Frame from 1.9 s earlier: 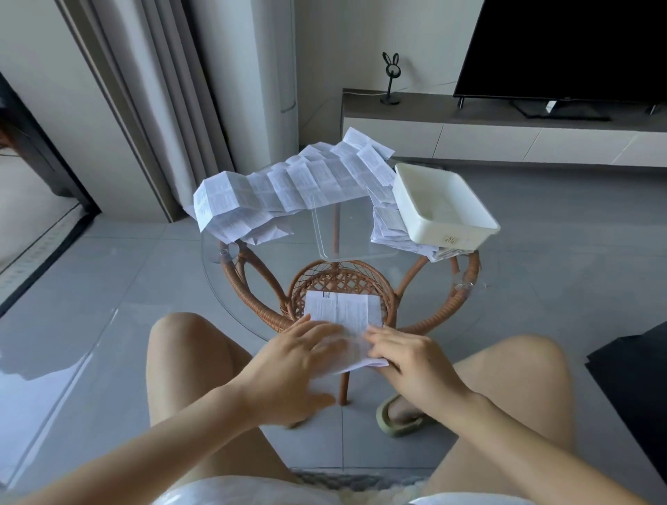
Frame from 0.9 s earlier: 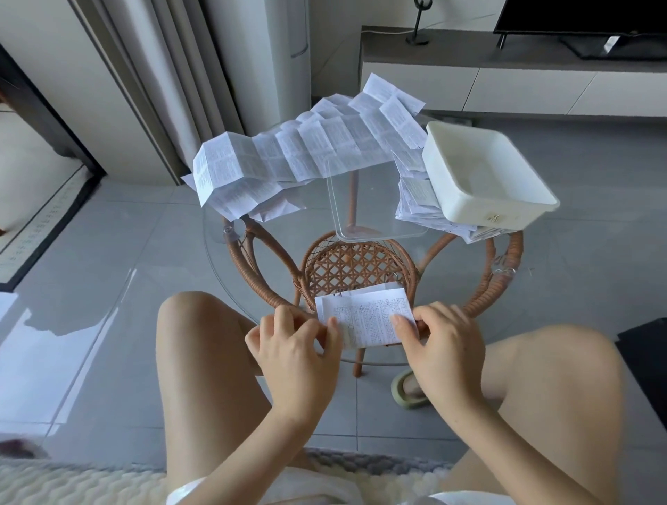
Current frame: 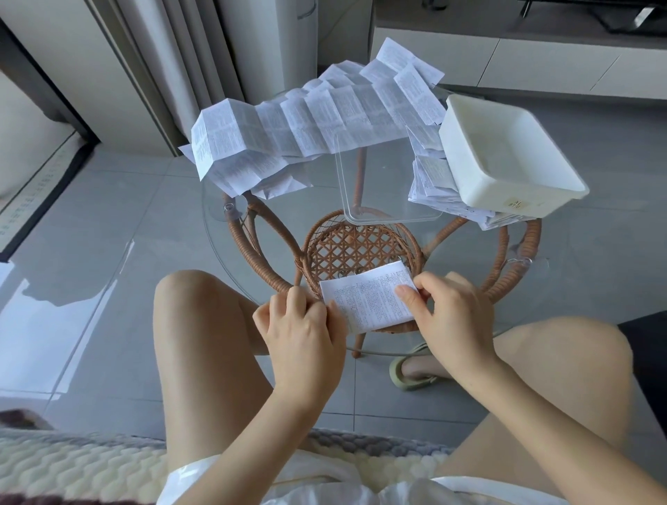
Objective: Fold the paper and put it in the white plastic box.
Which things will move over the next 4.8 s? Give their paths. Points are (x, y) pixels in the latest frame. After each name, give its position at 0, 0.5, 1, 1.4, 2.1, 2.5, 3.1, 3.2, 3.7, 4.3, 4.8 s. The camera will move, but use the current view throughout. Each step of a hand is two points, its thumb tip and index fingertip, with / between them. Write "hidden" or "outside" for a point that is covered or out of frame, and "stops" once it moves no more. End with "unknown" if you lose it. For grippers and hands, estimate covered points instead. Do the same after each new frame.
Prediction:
white printed paper leaflet: (369, 298) (369, 300) (380, 296) (385, 293) (387, 295) (388, 293) (388, 292) (389, 292) (393, 297) (382, 325) (403, 169)
left hand: (319, 299)/(316, 327) (322, 303)/(313, 322) (331, 323)/(381, 296) (335, 327)/(382, 299) (346, 325)/(384, 299) (340, 323)/(383, 300) (336, 323)/(380, 298) (336, 324)/(380, 299) (344, 319)/(387, 298) (363, 352)/(369, 335) (258, 132)/(274, 149)
right hand: (402, 282)/(421, 301) (403, 290)/(419, 303) (410, 286)/(425, 266) (411, 304)/(421, 278) (420, 311)/(416, 283) (421, 302)/(423, 311) (408, 303)/(422, 308) (407, 302)/(423, 311) (429, 309)/(444, 306) (420, 329)/(430, 348) (449, 170)/(454, 204)

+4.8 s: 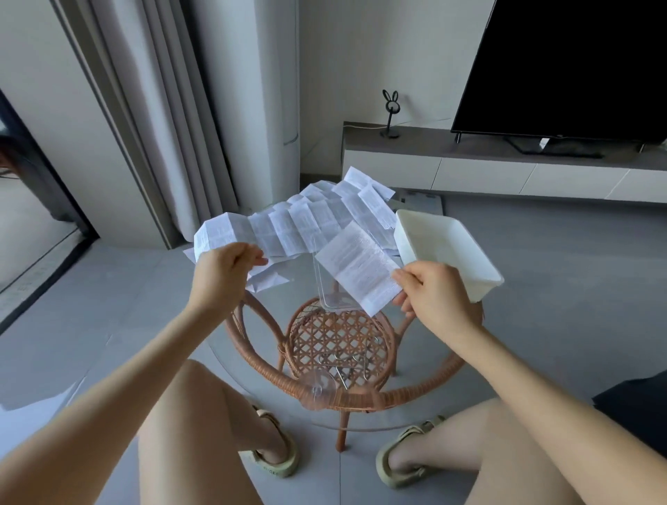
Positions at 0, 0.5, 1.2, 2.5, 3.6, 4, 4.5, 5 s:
white printed paper leaflet: (361, 268) (356, 254) (345, 262) stops
white printed paper leaflet: (292, 228) (292, 228) (297, 191) (342, 356) (336, 385) (335, 387) (334, 377) (337, 364)
left hand: (251, 245)/(263, 255) (207, 274)/(213, 254) (275, 154)/(291, 134) (277, 384)/(283, 338) (293, 305)/(287, 309) (289, 302)/(283, 313) (280, 298)/(281, 309) (291, 299)/(290, 306)
right hand: (393, 269)/(400, 293) (383, 265)/(383, 246) (314, 171)/(309, 188) (394, 362)/(399, 389) (353, 335)/(367, 334) (349, 330)/(365, 334) (343, 316)/(361, 315) (342, 297)/(345, 300)

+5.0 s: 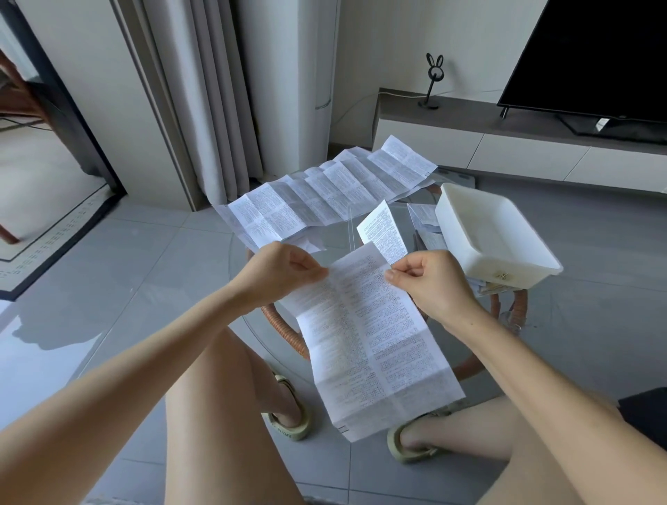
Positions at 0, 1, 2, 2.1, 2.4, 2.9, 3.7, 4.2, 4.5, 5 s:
white printed paper leaflet: (367, 342) (358, 313) (366, 342) (364, 340) (362, 333) (364, 329) (392, 341) (386, 337) (398, 343) (399, 342)
left hand: (327, 269)/(325, 276) (300, 256)/(282, 272) (281, 311)/(299, 311) (284, 305)/(300, 289) (390, 402)/(401, 371) (414, 399)/(412, 376) (333, 359)/(330, 368) (340, 327)/(339, 339) (385, 345)/(383, 328) (389, 342)/(381, 322)
right hand: (382, 272)/(384, 275) (396, 313)/(413, 311) (448, 353)/(380, 355) (454, 357)/(380, 354) (443, 357)/(385, 358) (441, 384)/(416, 331) (420, 327)/(443, 336) (404, 329)/(423, 321) (410, 326)/(433, 323) (411, 319)/(432, 317)

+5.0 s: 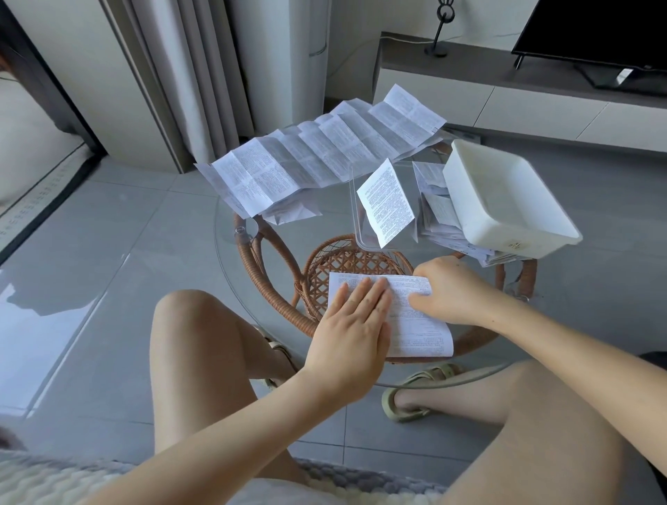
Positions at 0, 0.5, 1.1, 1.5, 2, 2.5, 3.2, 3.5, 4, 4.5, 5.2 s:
white printed paper leaflet: (398, 315) (398, 317) (394, 316) (390, 317) (399, 337) (384, 339) (376, 332) (375, 332) (383, 330) (388, 334) (373, 353)
left hand: (387, 316)/(379, 293) (384, 315)/(377, 294) (402, 344)/(389, 281) (362, 341)/(384, 314) (339, 365)/(363, 348) (353, 354)/(345, 350) (327, 323)/(319, 347) (324, 327)/(313, 345) (339, 346)/(362, 308) (342, 342)/(370, 312) (333, 365)/(359, 349)
right hand: (411, 291)/(434, 290) (411, 291)/(431, 291) (413, 344)/(420, 302) (441, 345)/(425, 304) (427, 385)/(423, 394) (402, 356)/(420, 369) (409, 325)/(427, 345) (405, 318)/(425, 340) (406, 314)/(420, 313) (427, 337)/(441, 299) (408, 243)/(424, 222)

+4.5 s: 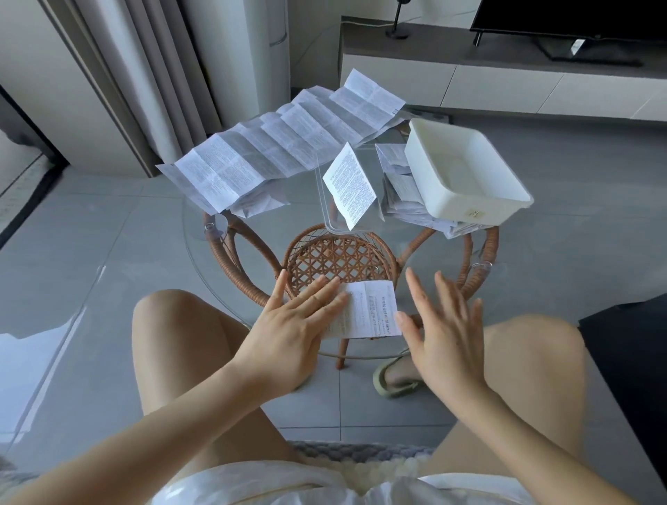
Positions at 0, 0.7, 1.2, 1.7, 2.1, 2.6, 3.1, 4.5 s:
white printed paper leaflet: (349, 186) (349, 186) (352, 180) (358, 202) stops
white printed paper leaflet: (362, 309) (347, 328) (310, 148) (351, 169) stops
white printed paper leaflet: (288, 138) (288, 138) (288, 138) (288, 138) (285, 136) (289, 96) (267, 60) (318, 295)
left hand: (319, 322)/(344, 291) (311, 344)/(336, 327) (284, 153)/(287, 166) (340, 168)/(322, 194) (272, 176)/(265, 160) (239, 108)/(260, 116) (45, 16)/outside (255, 247)/(243, 253)
right hand: (399, 309)/(410, 272) (371, 221)/(386, 200) (389, 175)/(376, 167) (377, 140)/(371, 143) (345, 126)/(343, 138) (277, 106)/(274, 110) (307, 83)/(294, 72) (318, 243)/(343, 246)

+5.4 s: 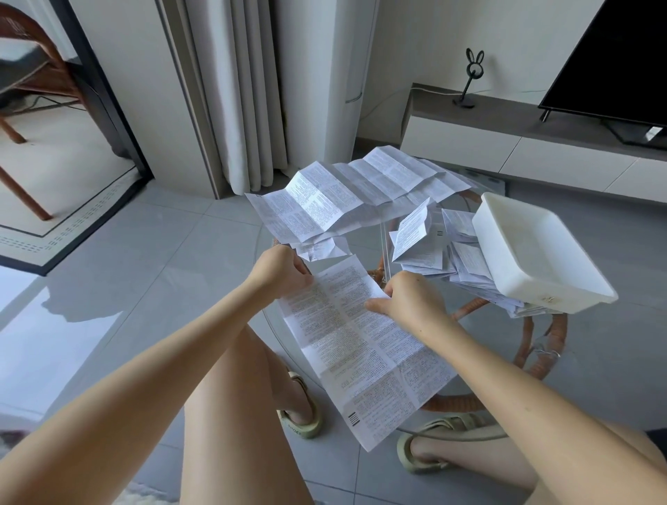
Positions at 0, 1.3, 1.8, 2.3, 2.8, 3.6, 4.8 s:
white printed paper leaflet: (363, 349) (355, 335) (359, 323) (367, 321) (370, 322) (377, 359) (417, 367)
left hand: (307, 274)/(307, 281) (285, 277)/(290, 287) (386, 359)/(374, 343) (422, 397)/(377, 313) (420, 424)/(379, 320) (411, 455)/(427, 410) (379, 345)/(357, 354)
right hand: (364, 299)/(399, 298) (381, 386)/(373, 327) (391, 395)/(377, 326) (427, 367)/(420, 319) (443, 342)/(427, 314) (428, 462)/(411, 368) (439, 355)/(464, 358)

